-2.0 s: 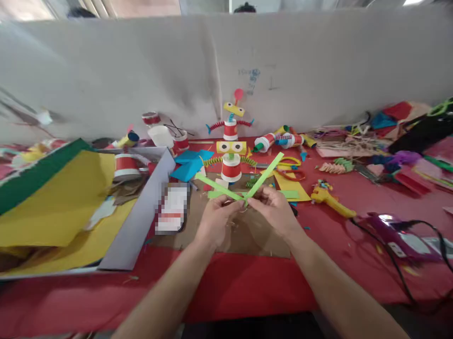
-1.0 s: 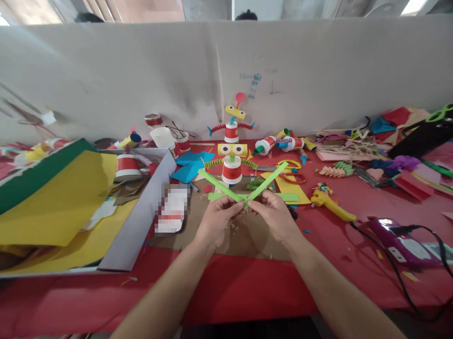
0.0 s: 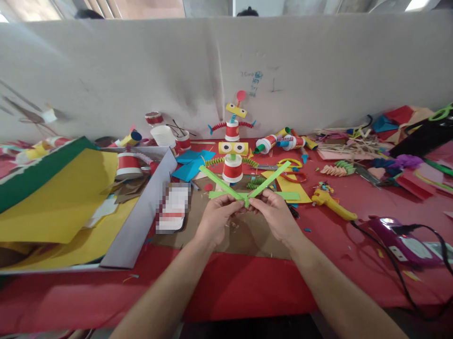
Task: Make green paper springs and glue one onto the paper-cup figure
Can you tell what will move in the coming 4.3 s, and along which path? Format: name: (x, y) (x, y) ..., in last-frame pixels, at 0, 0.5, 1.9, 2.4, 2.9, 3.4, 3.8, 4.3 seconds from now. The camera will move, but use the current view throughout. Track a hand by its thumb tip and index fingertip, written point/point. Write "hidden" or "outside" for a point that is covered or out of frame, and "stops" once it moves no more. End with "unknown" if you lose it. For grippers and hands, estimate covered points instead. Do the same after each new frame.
green paper strip: (222, 184) (221, 185) (239, 205) (211, 184) (232, 203) (233, 210) (258, 242) (249, 240)
green paper strip: (269, 181) (271, 178) (238, 238) stops
scissors with red and yellow handles: (285, 169) (285, 169) (285, 169) (276, 167) (278, 166) (331, 162) (289, 279) (294, 287)
left hand: (246, 202)/(244, 203) (242, 197)/(240, 203) (233, 191)/(234, 197) (231, 192)/(232, 188) (239, 197)/(236, 180) (237, 195)/(236, 200) (262, 225)/(256, 227) (266, 271)/(263, 275)
right hand: (249, 199)/(250, 198) (253, 195)/(252, 198) (250, 229)/(250, 228) (287, 174)/(284, 170) (290, 174)/(285, 161) (321, 178)/(323, 158) (263, 272)/(274, 244) (264, 279)/(276, 245)

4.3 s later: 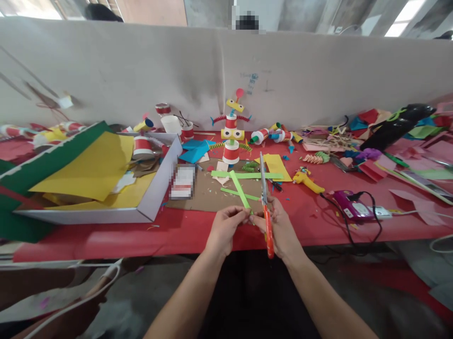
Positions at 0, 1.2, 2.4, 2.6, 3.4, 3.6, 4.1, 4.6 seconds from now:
green paper strip: (241, 194) (216, 184) (219, 187) (220, 188) (221, 188) (222, 188) (227, 190) (229, 192)
scissors with red and yellow handles: (265, 203) (264, 235) (265, 237) (265, 237) (265, 237) (264, 235) stops
left hand: (252, 210)/(250, 215) (232, 200)/(231, 202) (231, 200)/(230, 203) (229, 199)/(229, 201) (230, 198)/(229, 201) (231, 199)/(230, 203) (235, 203)/(234, 206) (236, 203)/(236, 206)
right hand: (250, 214)/(260, 199) (257, 252)/(262, 226) (260, 252)/(262, 231) (260, 253)/(262, 232) (265, 251)/(262, 232) (260, 252)/(262, 232) (258, 248)/(260, 226) (259, 249)/(259, 230)

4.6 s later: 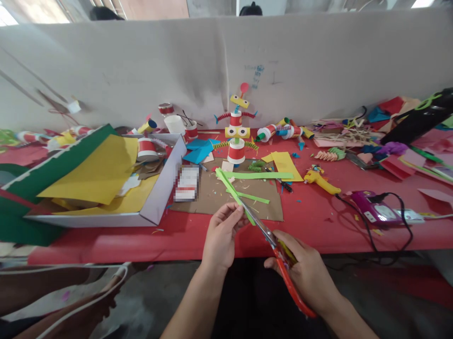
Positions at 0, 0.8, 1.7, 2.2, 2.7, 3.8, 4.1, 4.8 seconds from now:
green paper strip: (235, 196) (239, 201) (238, 203) (241, 208) (243, 209) (248, 219) (249, 217) (248, 226)
scissors with red and yellow handles: (273, 244) (273, 241) (271, 242) (269, 240) (268, 241) (268, 243) (269, 242) (265, 238)
left hand: (243, 207)/(243, 210) (240, 204)/(239, 206) (234, 199)/(234, 201) (238, 203)/(237, 206) (239, 202)/(239, 206) (239, 203)/(238, 206) (237, 200)/(236, 201) (236, 200)/(235, 204)
right hand: (269, 258)/(269, 236) (266, 254)/(270, 230) (268, 254)/(267, 233) (263, 254)/(267, 230) (265, 254)/(264, 234) (259, 254)/(264, 231) (264, 251)/(264, 231) (255, 261)/(263, 224)

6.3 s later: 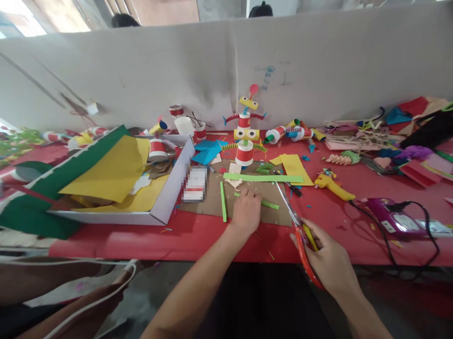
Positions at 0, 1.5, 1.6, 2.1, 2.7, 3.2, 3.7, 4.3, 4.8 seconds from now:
green paper strip: (265, 202) (291, 227) (288, 231) (291, 234) (266, 208) (252, 200) (248, 194) (245, 190) (244, 190)
scissors with red and yellow handles: (296, 222) (304, 215) (302, 214) (344, 194) (299, 223) (303, 244) (291, 249) stops
left hand: (256, 202)/(260, 200) (282, 238)/(286, 236) (285, 241)/(283, 243) (286, 244)/(281, 245) (276, 222)/(268, 221) (264, 216)/(262, 220) (262, 216)/(260, 219) stops
right hand: (297, 236)/(299, 219) (292, 227)/(298, 211) (289, 227)/(296, 210) (320, 207)/(334, 195) (283, 237)/(291, 219) (288, 263)/(295, 232) (283, 270)/(288, 238) (283, 271)/(287, 240) (294, 266)/(286, 242)

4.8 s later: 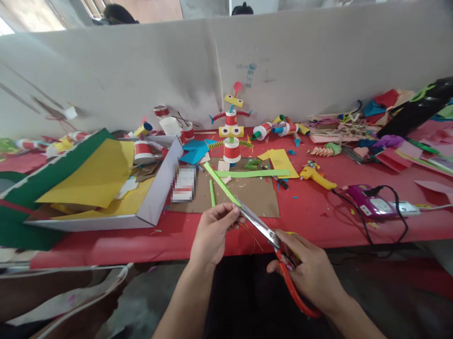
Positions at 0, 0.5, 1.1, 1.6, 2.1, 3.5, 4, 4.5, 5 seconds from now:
green paper strip: (222, 186) (227, 190) (260, 233) (258, 220) (231, 198) (219, 196) stops
scissors with red and yellow handles: (275, 242) (276, 241) (288, 218) (284, 215) (274, 248) stops
left hand: (243, 209)/(241, 212) (242, 207)/(241, 211) (239, 211)/(241, 200) (261, 234)/(261, 233) (236, 209)/(236, 210) (226, 208)/(225, 208) stops
right hand: (279, 255)/(271, 233) (281, 256)/(272, 233) (282, 235)/(276, 221) (261, 231)/(271, 215) (267, 273)/(274, 243) (264, 271)/(269, 241) (265, 266)/(268, 240) (271, 265)/(268, 241) (275, 263)/(268, 242)

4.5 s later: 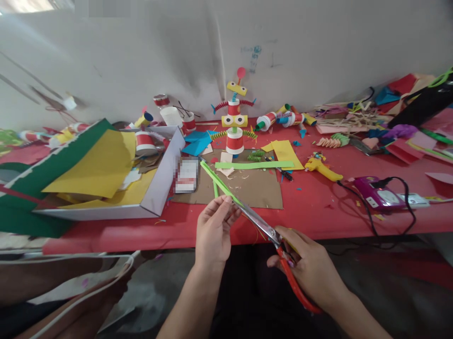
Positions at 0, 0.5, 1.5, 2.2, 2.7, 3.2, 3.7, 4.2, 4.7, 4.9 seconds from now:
green paper strip: (222, 185) (222, 185) (232, 191) (235, 192) (240, 199) (242, 198) (244, 204) (244, 206) (246, 207) (247, 210)
scissors with red and yellow handles: (276, 238) (276, 238) (273, 237) stops
left hand: (231, 199)/(230, 199) (231, 198)/(230, 199) (239, 203)/(239, 205) (235, 196)/(236, 199) (239, 202)/(239, 204) (240, 198)/(240, 200) (236, 196)/(236, 199) (236, 197)/(237, 200) (237, 193)/(237, 195) (236, 194)/(236, 196)
right hand: (274, 254)/(271, 232) (277, 252)/(271, 232) (270, 250)/(266, 228) (266, 250)/(268, 228) (262, 246)/(264, 224) (267, 245)/(265, 225) (261, 244)/(265, 221) (262, 246)/(260, 226) (263, 246)/(265, 224) (263, 246)/(266, 224)

